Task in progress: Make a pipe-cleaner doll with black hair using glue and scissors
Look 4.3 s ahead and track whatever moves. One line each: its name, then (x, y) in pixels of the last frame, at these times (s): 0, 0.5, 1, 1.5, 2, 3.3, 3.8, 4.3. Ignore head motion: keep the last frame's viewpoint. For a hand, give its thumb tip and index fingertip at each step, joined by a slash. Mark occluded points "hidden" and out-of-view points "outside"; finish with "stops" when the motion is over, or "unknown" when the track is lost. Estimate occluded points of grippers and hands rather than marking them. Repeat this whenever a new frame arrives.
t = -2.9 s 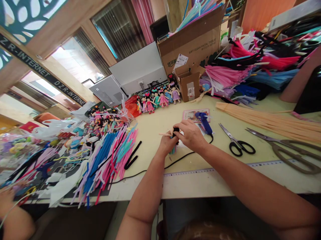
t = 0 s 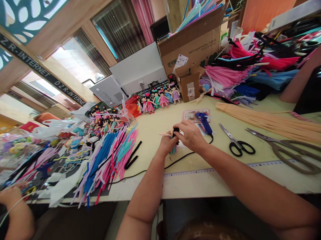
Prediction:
pipe-cleaner doll with black hair and teal-pink skirt: (174, 139) (174, 139) (174, 139) (174, 139) (174, 138) (168, 136) stops
left hand: (179, 136)/(178, 137) (179, 136)/(178, 137) (179, 136)/(178, 137) (179, 136)/(178, 137) (181, 133)/(178, 137) (156, 124)/(172, 132) (159, 126)/(177, 130) (161, 127)/(175, 132)
right hand: (176, 131)/(173, 130) (176, 131)/(173, 129) (176, 131)/(173, 130) (176, 131)/(173, 129) (182, 128)/(172, 125) (173, 137)/(175, 137) (172, 138)/(175, 138) (173, 140)/(176, 138)

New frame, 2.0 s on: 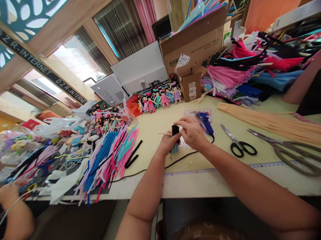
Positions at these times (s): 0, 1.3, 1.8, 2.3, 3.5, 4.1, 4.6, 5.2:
left hand: (182, 133)/(179, 137) (157, 123)/(173, 131) (160, 125)/(178, 130) (162, 126)/(176, 131) (179, 141)/(178, 142) stops
right hand: (183, 128)/(173, 125) (174, 137)/(176, 137) (173, 138)/(176, 138) (174, 140)/(177, 138) (176, 131)/(171, 128) (175, 132)/(171, 129) stops

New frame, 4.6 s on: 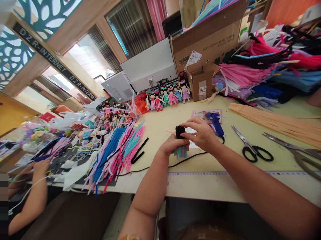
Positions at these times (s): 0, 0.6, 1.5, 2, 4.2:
pipe-cleaner doll with black hair and teal-pink skirt: (180, 141) (180, 141) (177, 134) (180, 130) (184, 134)
left hand: (189, 140)/(186, 143) (189, 142)/(185, 142) (171, 123)/(181, 128) (170, 123)/(183, 125) (142, 140)/(143, 142)
right hand: (183, 132)/(179, 127) (183, 133)/(180, 129) (184, 127)/(186, 128) (182, 138)/(183, 134) (183, 140)/(186, 137)

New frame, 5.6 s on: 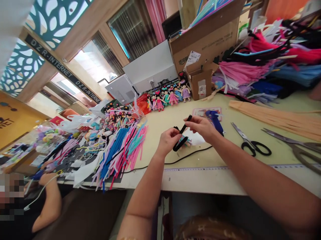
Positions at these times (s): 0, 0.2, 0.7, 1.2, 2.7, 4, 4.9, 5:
long bent black pipe cleaner: (182, 133) (189, 129) (188, 128) (179, 124) (181, 123) (187, 129) (184, 130) (183, 130)
left hand: (181, 135)/(179, 136) (190, 132)/(186, 132) (189, 133)/(185, 134) (183, 129)/(179, 132) (170, 123)/(170, 122) (178, 128)/(178, 128) (176, 129)/(177, 127) (176, 129)/(177, 127)
right hand: (185, 123)/(185, 122) (191, 117)/(192, 118) (193, 113)/(195, 117) (202, 67)/(205, 71) (190, 125)/(187, 125) (186, 130)/(185, 134) (184, 131)/(182, 136) (183, 132)/(182, 137)

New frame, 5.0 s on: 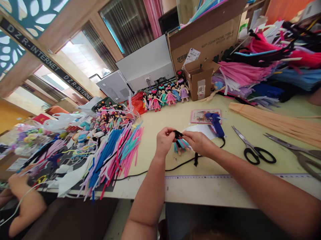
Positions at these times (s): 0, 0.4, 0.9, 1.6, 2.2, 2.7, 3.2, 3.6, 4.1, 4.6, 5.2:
long bent black pipe cleaner: (184, 136) (186, 130) (190, 125) (190, 126) (190, 127) (190, 128) (189, 128) (190, 133) (190, 131) stops
left hand: (175, 133)/(176, 131) (167, 128)/(168, 130) (182, 139)/(177, 141) (187, 142)/(188, 134) (177, 128)/(190, 133) (178, 129)/(189, 132) (183, 131)/(189, 133) (187, 135)/(189, 140) (185, 132)/(193, 137) (183, 131)/(192, 135) (182, 129)/(191, 133)
right hand: (183, 136)/(181, 141) (186, 132)/(185, 136) (191, 126)/(189, 131) (191, 125)/(194, 132) (190, 126)/(195, 134) (190, 126)/(195, 134) (192, 126)/(191, 126) (192, 128)/(183, 124) stops

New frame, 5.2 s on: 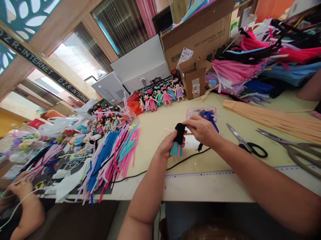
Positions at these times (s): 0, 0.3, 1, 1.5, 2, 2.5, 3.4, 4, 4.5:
pipe-cleaner doll with black hair and teal-pink skirt: (178, 140) (177, 141) (176, 137) (175, 136) (173, 135) (172, 135) (173, 136) (173, 135) (163, 129)
long bent black pipe cleaner: (184, 129) (184, 129) (185, 130) (180, 141) (178, 139) (179, 141) (180, 141) (181, 130) (176, 118)
left hand: (177, 128)/(186, 132) (178, 129)/(187, 133) (173, 125)/(181, 128) (170, 126)/(178, 125) (167, 126)/(173, 121) (165, 126)/(172, 121) (166, 126)/(172, 121) (162, 125)/(175, 125) (164, 127)/(158, 123)
right hand: (187, 125)/(180, 125) (188, 126)/(179, 125) (184, 127)/(182, 127) (182, 133)/(174, 125) (178, 134)/(181, 132) (179, 135)/(180, 136) (179, 134)/(182, 135) (182, 131)/(185, 132) (184, 128)/(188, 128)

